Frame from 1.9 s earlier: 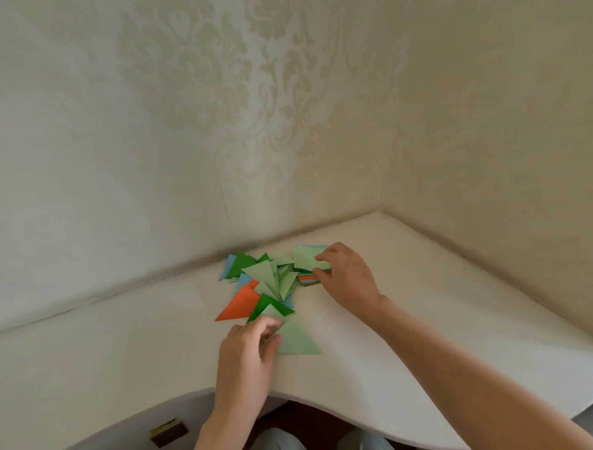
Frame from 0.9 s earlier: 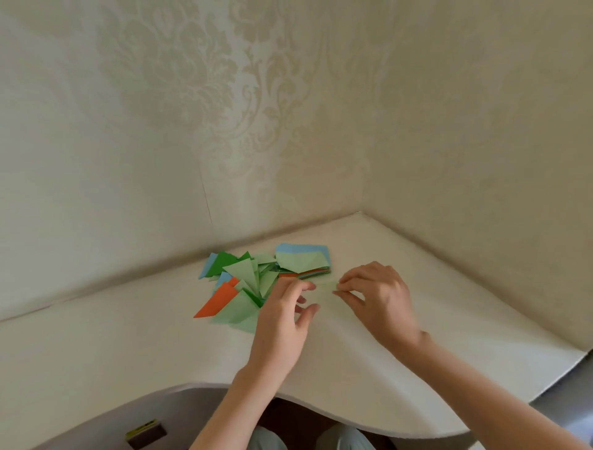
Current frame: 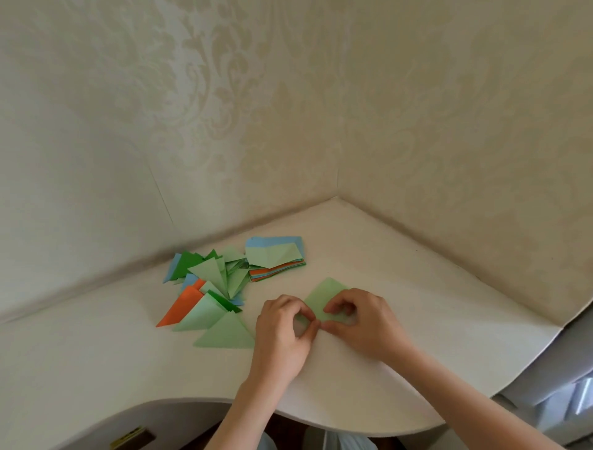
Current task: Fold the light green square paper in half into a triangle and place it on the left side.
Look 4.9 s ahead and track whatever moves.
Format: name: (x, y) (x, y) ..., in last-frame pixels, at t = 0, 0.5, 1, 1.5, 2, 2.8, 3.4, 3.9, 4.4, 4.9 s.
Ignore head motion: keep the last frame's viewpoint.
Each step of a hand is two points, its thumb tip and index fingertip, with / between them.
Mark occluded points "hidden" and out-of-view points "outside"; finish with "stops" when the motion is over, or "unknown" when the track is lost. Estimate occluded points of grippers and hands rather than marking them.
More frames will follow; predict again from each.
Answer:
light green square paper: (324, 298) (319, 305) (321, 322) (328, 317) (332, 313) (320, 333) (312, 316) (315, 320) (328, 328) (256, 330)
left hand: (319, 321)/(315, 320) (298, 324)/(315, 307) (313, 327)/(318, 326) (327, 321)/(319, 304) (309, 322)/(311, 310) (324, 326)/(315, 321) (314, 320)/(297, 326) (295, 325)/(295, 316) (319, 313)/(305, 294) (279, 314)/(271, 301)
right hand: (319, 324)/(328, 311) (324, 323)/(325, 314) (336, 326)/(337, 317) (329, 324)/(341, 327) (337, 327)/(332, 294) (326, 321)/(326, 313) (318, 314)/(336, 310) (338, 311)/(341, 304) (340, 309)/(339, 308) (298, 269)/(299, 264)

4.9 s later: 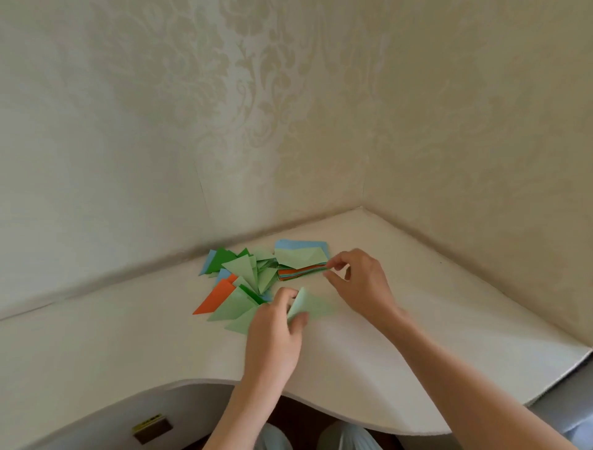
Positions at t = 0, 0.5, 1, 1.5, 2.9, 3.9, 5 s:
light green square paper: (309, 305) (251, 316) (281, 304) stops
light green square paper: (300, 257) (288, 254) (343, 289) (353, 296) (353, 305) (353, 301) (351, 315)
left hand: (307, 310)/(300, 298) (260, 317)/(256, 308) (295, 300)/(300, 296) (342, 316)/(338, 317) (338, 322)/(348, 309) (351, 306)/(338, 291) (353, 319)/(350, 316)
right hand: (326, 271)/(326, 266) (291, 259)/(291, 260) (347, 301)/(347, 297) (351, 314)/(351, 316) (362, 304)/(369, 315) (355, 314)/(368, 312) (357, 314)/(356, 308)

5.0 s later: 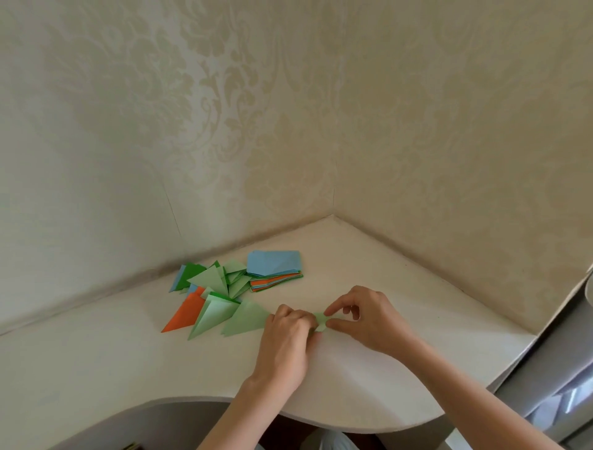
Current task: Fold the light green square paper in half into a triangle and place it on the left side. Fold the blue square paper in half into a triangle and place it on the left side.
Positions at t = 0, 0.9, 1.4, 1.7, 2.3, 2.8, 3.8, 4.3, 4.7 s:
light green square paper: (321, 321) (309, 323) (309, 323) (310, 321) (252, 322) (244, 316) (239, 317) stops
blue square paper: (274, 263) (274, 263) (274, 263) (274, 263) (268, 262) (274, 262) (324, 305) (321, 311) (318, 311)
left hand: (323, 325)/(320, 323) (301, 325)/(299, 320) (295, 323)/(299, 319) (305, 321)/(301, 304) (236, 321)/(242, 307) (232, 315)/(233, 301) (321, 320)/(318, 318) (311, 322)/(311, 315) (301, 326)/(315, 313)
right hand: (326, 320)/(325, 314) (317, 324)/(327, 312) (329, 322)/(330, 321) (328, 321)/(332, 322) (281, 267)/(281, 257) (295, 269)/(294, 273) (323, 324)/(325, 323) (318, 325)/(320, 308) (320, 318)/(320, 315)

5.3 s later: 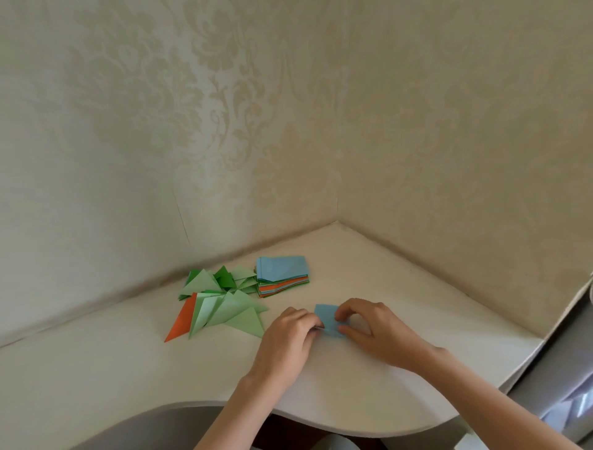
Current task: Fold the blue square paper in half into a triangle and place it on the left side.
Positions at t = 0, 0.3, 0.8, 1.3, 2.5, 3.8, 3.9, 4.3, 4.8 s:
blue square paper: (328, 317) (329, 318) (332, 317) (332, 322) (317, 325) (312, 342) (304, 342) (255, 339) (253, 337)
left hand: (318, 327)/(323, 327) (322, 323)/(320, 311) (325, 321)/(315, 306) (313, 313)/(322, 311) (316, 321)/(303, 315) (302, 337)/(304, 330) (292, 337)/(296, 338) (250, 337)/(249, 328) (251, 337)/(247, 324)
right hand: (340, 327)/(339, 321) (333, 334)/(340, 331) (329, 328)/(339, 311) (348, 327)/(336, 304) (322, 327)/(336, 321) (295, 279)/(292, 268) (280, 278)/(281, 262) (275, 277)/(278, 274) (275, 283)/(277, 288)

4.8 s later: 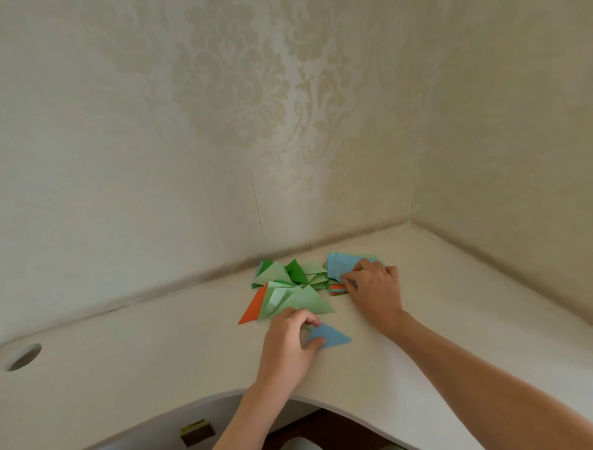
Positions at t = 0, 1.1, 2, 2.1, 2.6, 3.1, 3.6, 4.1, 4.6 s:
blue square paper: (346, 265) (362, 272) (419, 313) (418, 313) (413, 317) (414, 325) (415, 325) (415, 327) (420, 336)
left hand: (324, 336)/(321, 322) (348, 333)/(351, 329) (412, 333)/(408, 331) (413, 334)/(409, 330) (398, 337)/(409, 323) (402, 336)/(410, 333) (418, 333)/(407, 335) (405, 338)/(407, 331) (418, 333)/(409, 325)
right hand: (345, 282)/(347, 287) (362, 289)/(367, 290) (415, 337)/(420, 338) (411, 339)/(418, 335) (418, 345)/(418, 332) (428, 338)/(432, 340) (426, 340)/(433, 346) (422, 345)/(427, 329) (448, 342)/(429, 320)

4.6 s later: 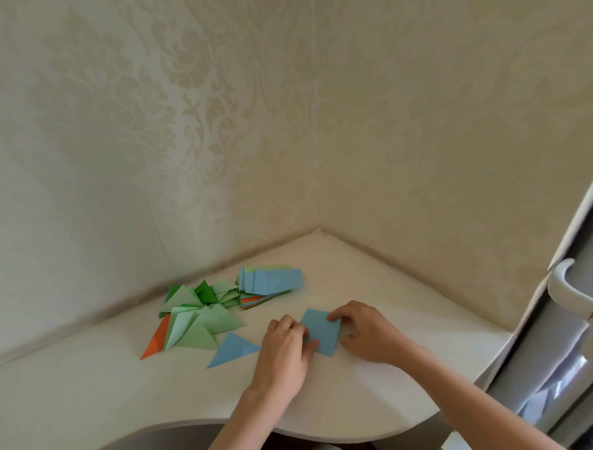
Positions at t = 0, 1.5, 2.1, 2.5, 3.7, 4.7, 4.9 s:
blue square paper: (321, 331) (318, 333) (297, 330) (241, 348) (226, 345) stops
blue square paper: (278, 281) (278, 281) (278, 281) (263, 281) (314, 314) (313, 314) (307, 315)
left hand: (316, 329)/(310, 324) (292, 337)/(300, 332) (283, 324)/(283, 314) (229, 347)/(229, 339) (311, 341)/(307, 338) (303, 338)/(312, 323) (297, 340)/(308, 323)
right hand: (343, 332)/(328, 316) (337, 329)/(337, 323) (315, 305)/(316, 299) (260, 292)/(266, 279) (320, 339)/(318, 339) (308, 331)/(312, 330) (309, 326)/(313, 329)

